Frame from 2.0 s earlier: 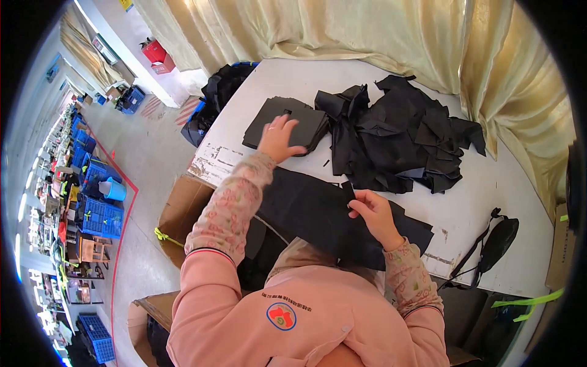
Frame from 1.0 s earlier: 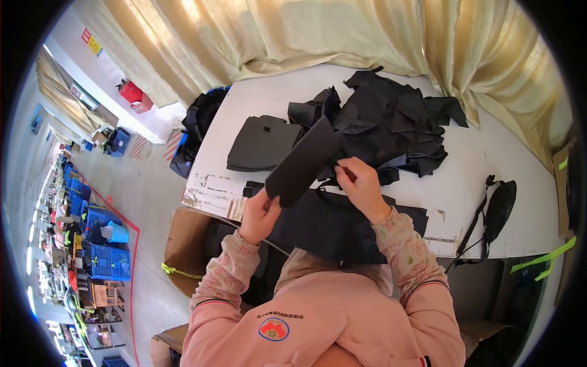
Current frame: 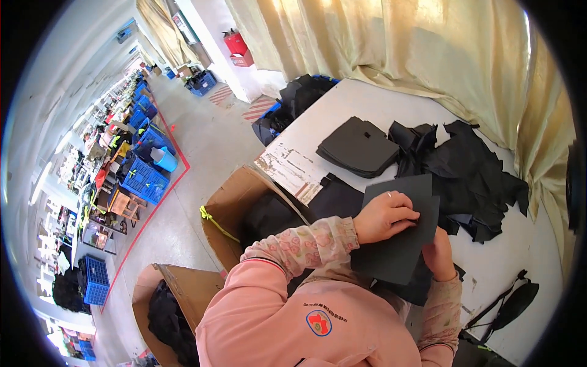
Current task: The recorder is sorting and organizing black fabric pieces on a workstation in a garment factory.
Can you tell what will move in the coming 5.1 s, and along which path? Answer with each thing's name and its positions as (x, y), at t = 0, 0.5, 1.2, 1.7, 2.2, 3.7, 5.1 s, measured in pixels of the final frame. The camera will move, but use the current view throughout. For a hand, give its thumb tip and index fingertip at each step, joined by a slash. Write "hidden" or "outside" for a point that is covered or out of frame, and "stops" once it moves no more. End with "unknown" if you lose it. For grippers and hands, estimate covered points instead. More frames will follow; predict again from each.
dark gray slotted foam panel: (396, 234) (401, 248) (418, 268) (418, 271) (417, 268) (461, 269) (461, 269)
black fabric piece with strap: (341, 204) (379, 219) (418, 251) stops
black fabric piece with strap: hidden hidden hidden hidden hidden (454, 251) (414, 271)
left hand: (408, 226)/(418, 215) (366, 169)/(369, 166) (409, 236)/(420, 220) (413, 257)/(430, 254) (434, 248)/(450, 237) (388, 337)/(393, 344) (348, 212)/(358, 198)
right hand: (426, 233)/(419, 222) (435, 239)/(433, 223) (434, 266)/(440, 243) (433, 268)/(444, 244) (433, 263)/(443, 244) (467, 273)/(469, 274) (475, 351)/(473, 351)

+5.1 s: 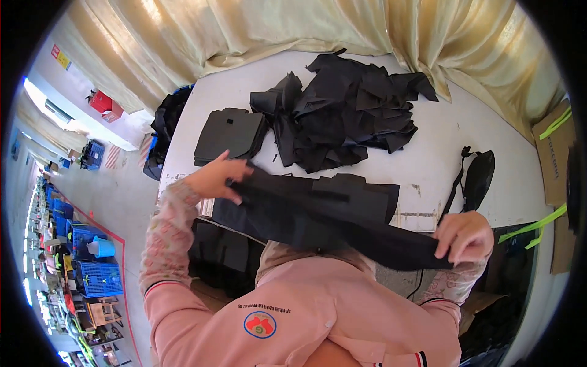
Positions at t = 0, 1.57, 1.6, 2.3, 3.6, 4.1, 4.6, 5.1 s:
dark gray slotted foam panel: (229, 134) (229, 134) (229, 134) (229, 134) (234, 131) (236, 104) (246, 169) (274, 187)
black fabric piece with strap: (326, 223) (304, 210) (303, 210) (289, 209) (283, 212) (296, 211) (281, 215) (269, 226)
left hand: (240, 204)/(242, 185) (243, 179)/(241, 172) (239, 178)/(237, 171) (202, 168)/(208, 155) (242, 150)/(242, 139) (228, 142)/(227, 128) (234, 208)/(235, 190) (259, 205)/(249, 175)
right hand: (455, 260)/(452, 261) (327, 236)/(327, 203) (326, 236)/(327, 203) (329, 235)/(327, 202) (290, 179)/(285, 187) (295, 159)/(294, 159) (273, 154)/(273, 148) (290, 161)/(283, 158)

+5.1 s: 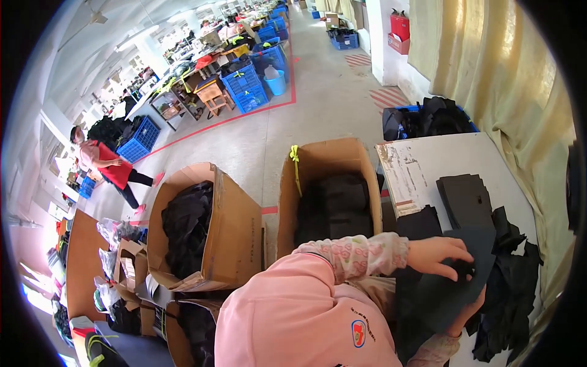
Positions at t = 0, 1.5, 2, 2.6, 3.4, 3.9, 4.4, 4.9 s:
dark gray slotted foam panel: (454, 280) (428, 328) (425, 334) (422, 337) (418, 336) (417, 336) (421, 340) (421, 340)
black fabric piece with strap: (417, 284) (428, 280) (421, 267) stops
left hand: (449, 282)/(469, 263) (449, 185)/(450, 187) (453, 275)/(464, 265) (436, 332)/(445, 334) (435, 332)/(449, 339) (438, 333)/(452, 336) (399, 351)/(430, 345) (401, 350)/(428, 341)
right hand: (472, 281)/(473, 273) (452, 338)/(455, 336) (443, 348)/(451, 348) (437, 346)/(456, 346) (433, 345)/(451, 349) (434, 347)/(452, 350) (434, 333)/(456, 326) (432, 327)/(446, 319)

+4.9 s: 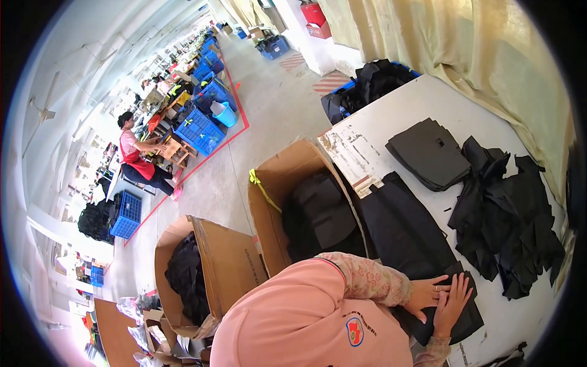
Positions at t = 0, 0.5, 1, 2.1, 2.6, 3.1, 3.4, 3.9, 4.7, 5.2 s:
black fabric piece with strap: hidden hidden hidden hidden hidden hidden hidden (492, 241) (444, 252) (439, 251)
left hand: (423, 324)/(448, 305) (423, 324)/(449, 304) (424, 323)/(449, 303) (423, 324)/(448, 305) (424, 323)/(448, 305) (413, 320)/(435, 322) (400, 317)/(432, 316) (436, 299)/(447, 290) (427, 199)/(434, 200) (420, 248)/(427, 239)
right hand: (444, 291)/(458, 277) (449, 290)/(458, 277) (450, 288)/(458, 277) (450, 292)/(456, 281) (452, 291)/(457, 280) (458, 295)/(464, 283) (479, 270)/(487, 259) (509, 255)/(515, 252) (448, 290)/(455, 279) (426, 282)/(436, 264)

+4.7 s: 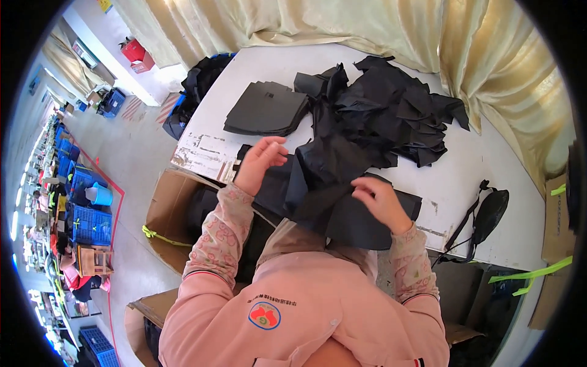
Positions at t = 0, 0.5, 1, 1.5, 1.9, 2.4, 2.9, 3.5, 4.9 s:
black fabric piece with strap: (326, 174) (323, 177) (304, 169) (289, 161) (273, 155) (293, 160) (298, 166) (272, 167) (318, 211)
left hand: (274, 145)/(283, 142) (303, 187)/(306, 177) (285, 160)/(286, 147) (288, 179)/(273, 157) (306, 164)/(302, 149) (310, 167)/(307, 155) (310, 170)/(304, 160) (291, 178)/(290, 128) (261, 184)/(262, 177)
right hand: (356, 200)/(355, 187) (333, 208)/(329, 189) (335, 156)/(328, 133) (337, 168)/(334, 164) (322, 164)/(318, 158) (319, 183)/(319, 177) (318, 200)/(322, 198) (334, 186)/(339, 186) (387, 251)/(383, 246)

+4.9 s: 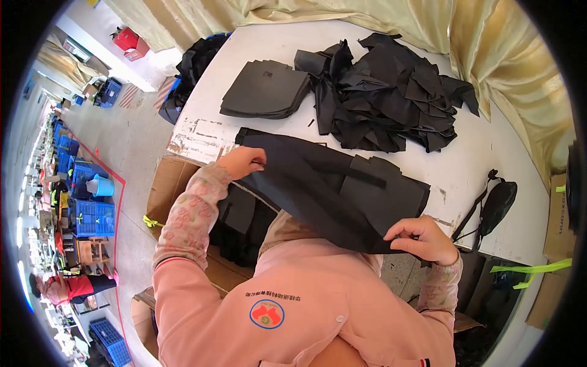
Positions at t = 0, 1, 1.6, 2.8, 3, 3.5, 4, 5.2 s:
dark gray slotted foam panel: (265, 88) (265, 88) (265, 88) (266, 90) (272, 89) (279, 73) (335, 139) (360, 190)
black fabric piece with strap: (321, 200) (321, 198) (328, 186) (305, 181) (306, 186) (310, 180) (324, 191) (289, 170)
left hand: (261, 171)/(261, 163) (240, 162)/(233, 152) (261, 143)/(251, 135) (269, 118)/(265, 102) (274, 110)/(276, 99) (252, 109)/(254, 94) (283, 171)/(296, 154) (221, 118)/(223, 114)
right hand: (394, 246)/(390, 240) (402, 246)/(403, 241) (391, 191)/(399, 174) (340, 164)/(336, 163) (342, 167)/(339, 163) (346, 137)/(348, 134) (345, 138)/(345, 127) (387, 174)/(382, 161)

